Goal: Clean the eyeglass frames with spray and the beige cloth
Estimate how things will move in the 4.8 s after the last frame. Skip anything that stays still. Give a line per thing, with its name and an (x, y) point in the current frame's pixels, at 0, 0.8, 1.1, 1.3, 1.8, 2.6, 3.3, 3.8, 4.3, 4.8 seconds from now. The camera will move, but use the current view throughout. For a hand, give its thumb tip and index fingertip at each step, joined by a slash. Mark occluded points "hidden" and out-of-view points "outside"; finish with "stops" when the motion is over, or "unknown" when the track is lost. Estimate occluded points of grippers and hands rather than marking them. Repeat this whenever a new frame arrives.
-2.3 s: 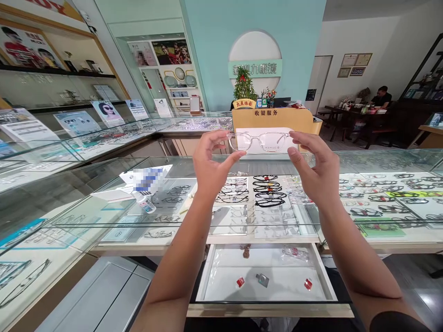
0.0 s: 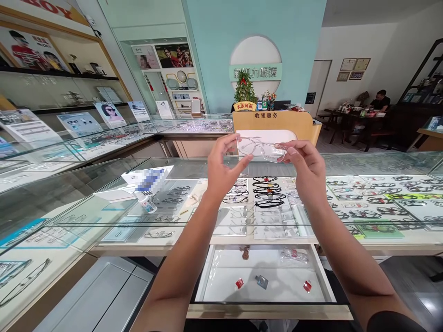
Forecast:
clear-framed eyeglasses: (262, 148) (260, 157) (259, 159) (259, 159) (262, 161) (264, 164) (263, 160) (267, 162) (267, 162) (263, 151)
left hand: (253, 157)/(240, 137) (262, 167)/(255, 142) (265, 171)/(261, 145) (267, 174)/(262, 146) (265, 173)/(259, 145) (264, 172)/(254, 146) (266, 168)/(262, 172) (259, 170)/(257, 173) (262, 168)/(258, 171) (269, 163)/(267, 168)
right hand: (288, 148)/(284, 149) (275, 162)/(271, 160) (272, 165)/(271, 171) (272, 166)/(273, 176) (272, 166)/(271, 174) (270, 165)/(268, 173) (271, 163)/(269, 169) (275, 161)/(273, 171) (274, 161)/(274, 169) (268, 162)/(265, 165)

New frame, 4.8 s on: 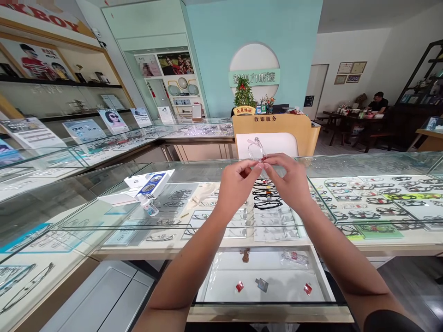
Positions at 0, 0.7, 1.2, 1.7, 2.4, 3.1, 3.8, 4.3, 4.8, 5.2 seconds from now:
clear-framed eyeglasses: (260, 154) (281, 164) (291, 172) (295, 178) (291, 179) stops
black-framed eyeglasses: (267, 205) (267, 205) (267, 205) (267, 205) (274, 202) (253, 190) (254, 190) stops
left hand: (264, 165)/(264, 170) (280, 167)/(275, 172) (287, 172)/(287, 173) (291, 175)/(290, 173) (271, 203)/(269, 203) (255, 191)/(251, 194) (255, 190)/(251, 194) (256, 190)/(252, 192) stops
right hand: (263, 164)/(261, 167) (322, 165)/(326, 172) (327, 179)/(326, 182) (330, 178)/(329, 181) (331, 180)/(330, 182) (279, 183)/(278, 188) (264, 197)/(265, 202) (262, 194)/(262, 196) stops

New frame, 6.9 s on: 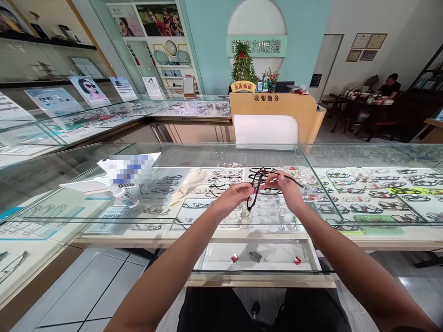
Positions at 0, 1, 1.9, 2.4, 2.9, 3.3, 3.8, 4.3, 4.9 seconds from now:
black-framed eyeglasses: (258, 187) (253, 181) (251, 180) (255, 184) (261, 181) (262, 181) (260, 185) (248, 207) (244, 218)
left hand: (255, 188)/(252, 195) (248, 179)/(243, 186) (244, 177)/(240, 184) (253, 184)/(248, 190) (257, 187)/(254, 193) (258, 189)/(256, 193) (252, 184)/(252, 183) (246, 207)/(247, 209) (239, 224)/(240, 223)
right hand: (277, 175)/(270, 183) (275, 182)/(276, 184) (260, 203)/(251, 186) (253, 208)/(250, 185) (251, 202)/(252, 192) (253, 199)/(253, 192) (252, 204)/(251, 196) (245, 226)/(242, 214) (239, 241)/(239, 232)

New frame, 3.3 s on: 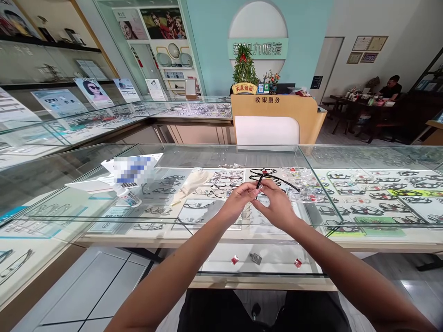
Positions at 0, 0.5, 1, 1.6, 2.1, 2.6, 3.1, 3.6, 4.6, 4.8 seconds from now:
black-framed eyeglasses: (262, 182) (261, 185) (249, 208) (245, 218) (251, 205) (241, 229) (238, 234) (245, 219) (260, 191) (257, 201)
small spray bottle: (132, 198) (132, 198) (132, 198) (132, 198) (132, 198) (132, 198) (126, 197) (120, 195) (230, 192) (233, 195)
left hand: (259, 190)/(256, 194) (252, 185)/(253, 184) (246, 208)/(248, 209) (240, 223)/(240, 223) (247, 203)/(247, 204) (234, 230)/(234, 227) (141, 199)/(139, 201) (139, 195)/(131, 194) (219, 172)/(237, 197) (232, 181)/(241, 200)
right hand: (254, 199)/(253, 192) (253, 204)/(252, 196) (245, 226)/(243, 214) (240, 241)/(240, 231) (244, 223)/(242, 209) (236, 251)/(232, 236) (233, 257)/(233, 246) (241, 237)/(239, 228) (256, 204)/(250, 198) (255, 211)/(247, 209)

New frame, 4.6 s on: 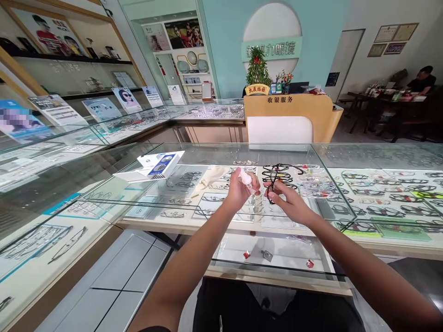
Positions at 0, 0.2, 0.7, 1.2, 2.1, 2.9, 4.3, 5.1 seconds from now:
black-framed eyeglasses: (273, 182) (270, 190) (266, 195) (278, 182) (278, 178) (276, 178) (289, 173) (279, 178)
small spray bottle: (246, 180) (249, 183) (254, 188) (261, 191) (187, 170) stops
beige cloth: (211, 177) (211, 177) (211, 177) (211, 177) (211, 177) (218, 175) (269, 197) (272, 203)
left hand: (237, 163)/(252, 186) (248, 170)/(255, 189) (256, 179)/(258, 195) (267, 187)/(260, 202) (194, 170)/(191, 173) (220, 173)/(220, 171) (266, 177)/(267, 178) (273, 187)/(271, 196)
right hand: (269, 192)/(263, 188) (268, 197)/(261, 196) (265, 204)/(256, 201) (275, 189)/(267, 189) (275, 184)/(268, 184) (274, 183)/(267, 183) (288, 175)/(277, 179) (279, 183)/(273, 194)

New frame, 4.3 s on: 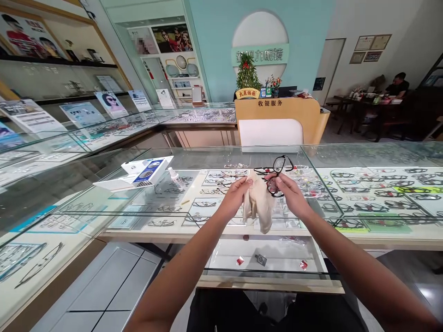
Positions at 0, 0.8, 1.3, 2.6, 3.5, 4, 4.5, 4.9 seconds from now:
black-framed eyeglasses: (276, 175) (267, 181) (267, 180) (277, 175) (283, 137) (285, 111) (284, 120) (281, 126)
beige cloth: (259, 200) (260, 205) (260, 209) (265, 197) (270, 172) (267, 147) (269, 159) (260, 163)
left hand: (254, 180)/(256, 181) (262, 190)/(261, 198) (268, 196)/(267, 199) (276, 181)/(264, 194) (287, 153)/(277, 163) (285, 129)/(284, 138) (287, 144)/(276, 154) (276, 133)/(268, 157)
right hand: (276, 177)/(265, 181) (266, 185)/(262, 196) (264, 187)/(262, 198) (277, 179)/(267, 193) (284, 139)/(268, 146) (286, 115)/(261, 143) (284, 125)/(271, 143) (279, 131)/(265, 150)

